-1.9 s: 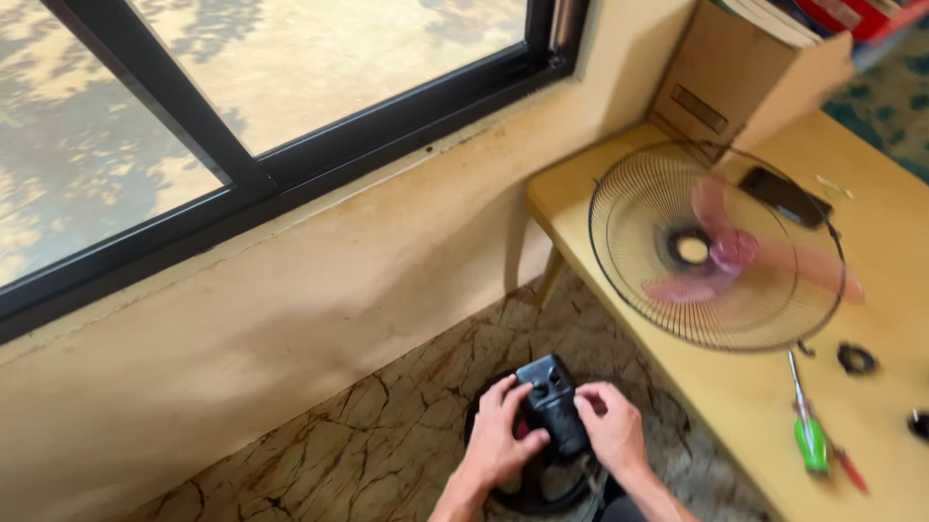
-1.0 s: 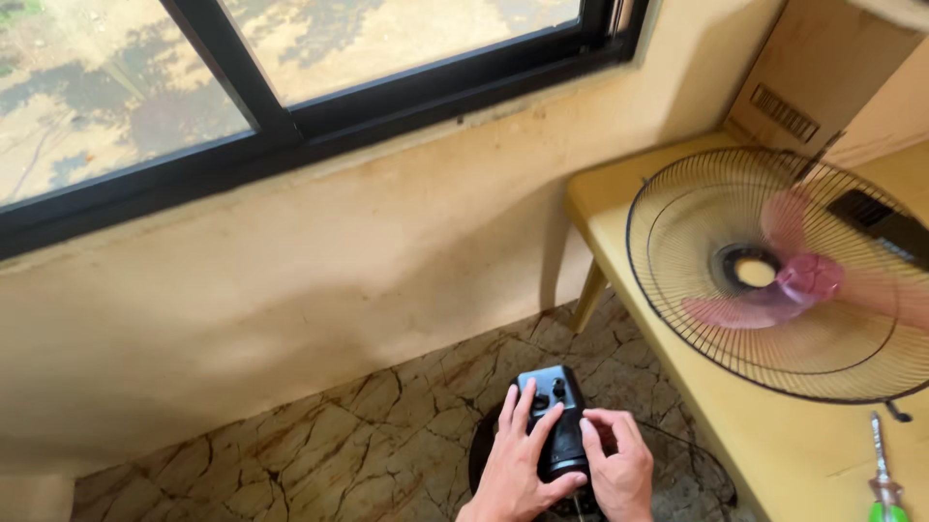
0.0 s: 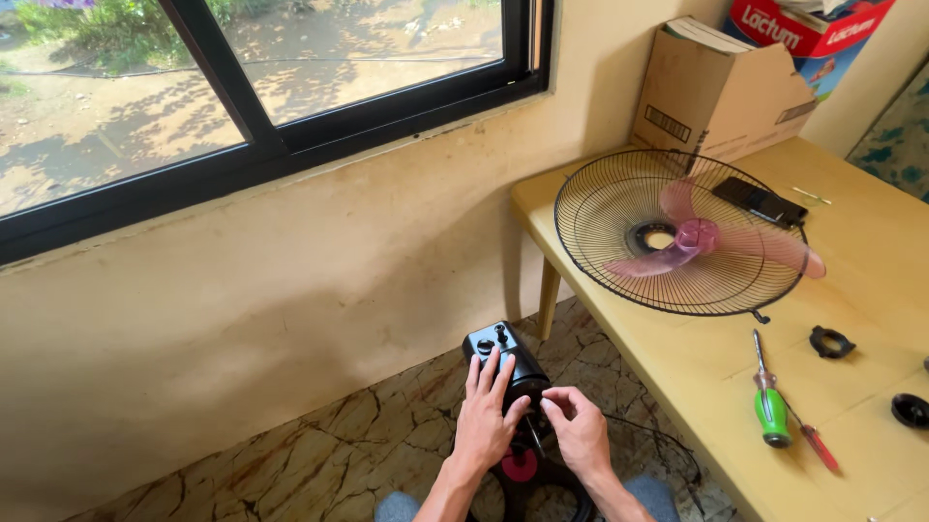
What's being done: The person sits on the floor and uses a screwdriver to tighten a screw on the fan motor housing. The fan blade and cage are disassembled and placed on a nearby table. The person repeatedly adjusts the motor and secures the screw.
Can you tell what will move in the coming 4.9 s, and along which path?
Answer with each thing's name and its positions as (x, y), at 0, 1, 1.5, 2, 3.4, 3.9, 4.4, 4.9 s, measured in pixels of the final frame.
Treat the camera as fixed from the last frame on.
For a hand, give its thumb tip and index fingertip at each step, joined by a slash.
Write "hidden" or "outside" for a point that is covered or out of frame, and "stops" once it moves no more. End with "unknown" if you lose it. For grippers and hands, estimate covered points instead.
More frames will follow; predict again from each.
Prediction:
left hand: (526, 400)/(510, 358) (514, 409)/(489, 361) (502, 413)/(477, 394) (502, 417)/(479, 413) (494, 411)/(478, 403) (494, 410)/(479, 400) (505, 401)/(491, 384) (503, 399)/(495, 379)
right hand: (546, 404)/(547, 398) (551, 418)/(549, 409) (556, 405)/(553, 399) (549, 383)/(545, 374) (555, 402)/(552, 398) (551, 394)/(547, 391) (548, 402)/(544, 399) (546, 410)/(543, 408)

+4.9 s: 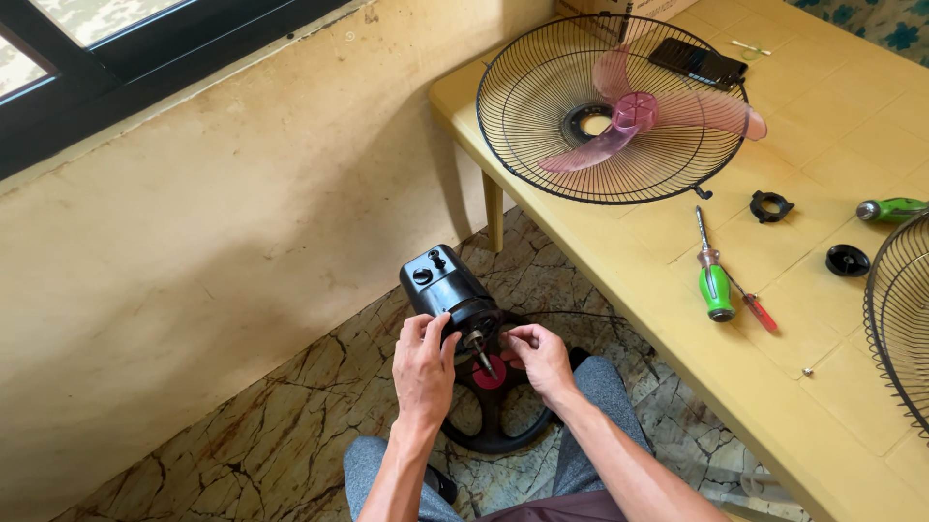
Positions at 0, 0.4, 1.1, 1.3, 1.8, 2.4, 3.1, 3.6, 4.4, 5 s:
black stand fan body with motor housing: (451, 297) (454, 294) (454, 292) (457, 293) (461, 299) (465, 301) (467, 303) (469, 306) (477, 306) (463, 299)
left hand: (455, 335)/(443, 316) (456, 339)/(440, 306) (449, 336)/(430, 312) (459, 335)/(435, 293) (478, 336)/(446, 274) (481, 341)/(456, 283) (485, 341)/(458, 284) (486, 344)/(459, 288) (493, 346)/(463, 288) (486, 335)/(454, 280)

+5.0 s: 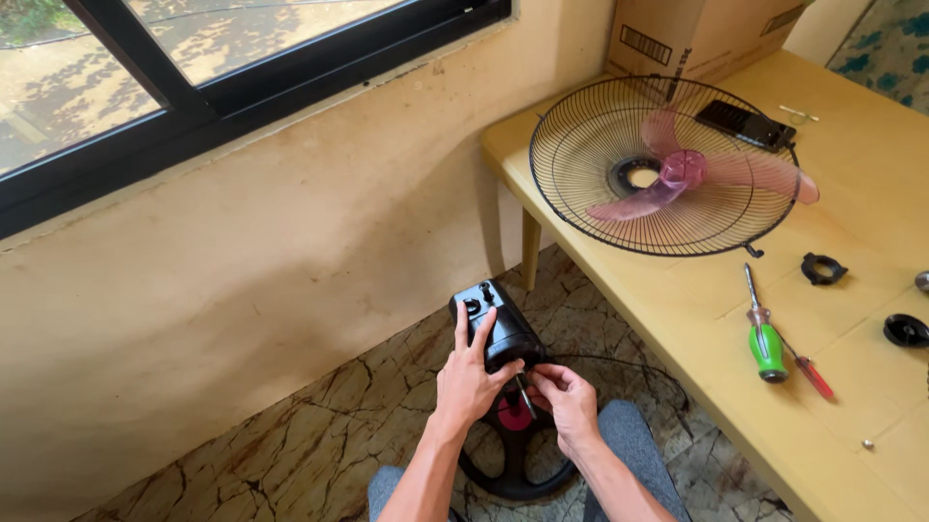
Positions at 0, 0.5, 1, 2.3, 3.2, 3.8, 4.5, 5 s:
black stand fan body with motor housing: (498, 328) (499, 326) (497, 325) (498, 326) (487, 318) (473, 298) (467, 286) (472, 286)
left hand: (522, 366)/(493, 309) (520, 363)/(490, 308) (518, 361)/(483, 307) (520, 362)/(484, 304) (508, 354)/(473, 296) (489, 328)/(455, 276) (481, 315)/(448, 266) (488, 316)/(457, 261)
right hand: (538, 372)/(535, 366) (534, 371)/(532, 365) (533, 367)/(531, 359) (536, 366)/(533, 360) (534, 360)/(533, 352) (516, 340)/(515, 332) (496, 317)/(495, 314) (504, 320)/(503, 315)

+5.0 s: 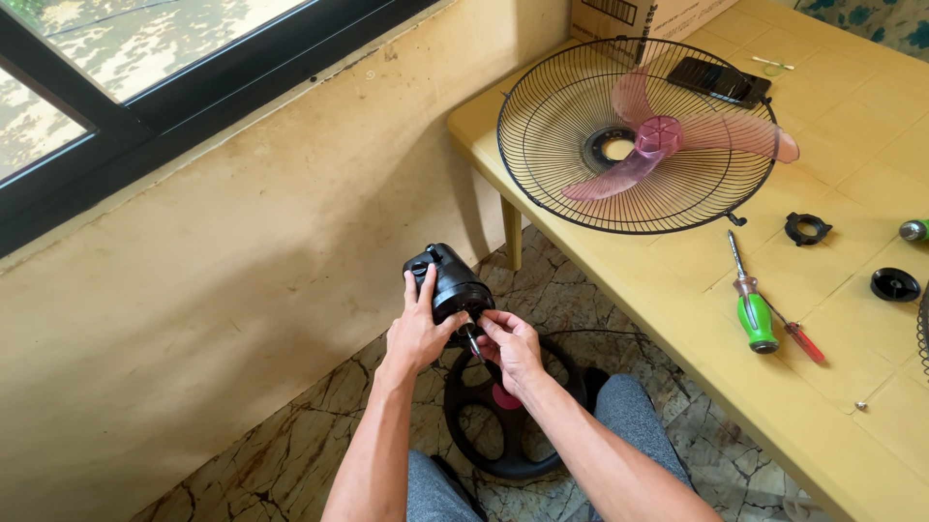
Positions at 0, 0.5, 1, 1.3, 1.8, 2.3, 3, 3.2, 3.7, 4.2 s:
black stand fan body with motor housing: (449, 287) (447, 285) (453, 289) (455, 295) (454, 304) (456, 305) (462, 318) stops
left hand: (467, 318)/(429, 263) (462, 318)/(424, 261) (468, 325)/(430, 267) (471, 332)/(431, 273) (471, 339)/(429, 281) (474, 344)/(432, 285) (484, 362)/(442, 300) stops
right hand: (485, 318)/(485, 313) (490, 321)/(490, 316) (483, 328)/(483, 321) (484, 332)/(486, 325) (487, 338)/(488, 335) (491, 344)/(492, 347) (501, 356)/(500, 352) stops

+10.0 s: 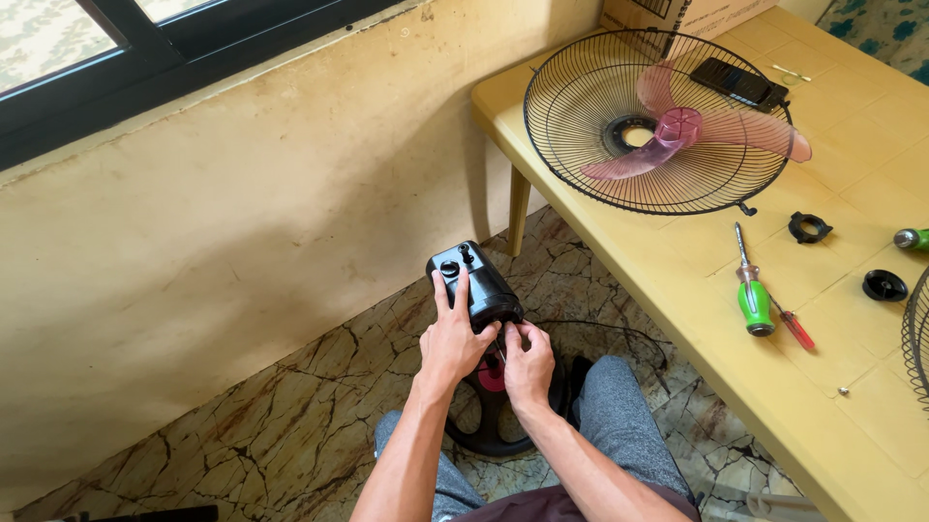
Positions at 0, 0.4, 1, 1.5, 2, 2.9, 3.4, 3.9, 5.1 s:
black stand fan body with motor housing: (475, 287) (475, 287) (474, 286) (472, 286) (472, 287) (470, 286) (475, 288) (472, 289) (458, 264)
left hand: (497, 328)/(460, 265) (497, 328)/(460, 265) (496, 328)/(458, 265) (494, 326)/(454, 267) (495, 327)/(455, 268) (495, 327)/(455, 267) (498, 328)/(460, 268) (494, 330)/(472, 279) (475, 291)/(451, 249)
right hand: (510, 325)/(513, 330) (510, 324)/(513, 329) (507, 326)/(512, 328) (510, 323)/(512, 326) (510, 324)/(510, 323) (506, 322)/(507, 321) (507, 324)/(509, 327) (510, 330)/(506, 327) (498, 313)/(496, 308)

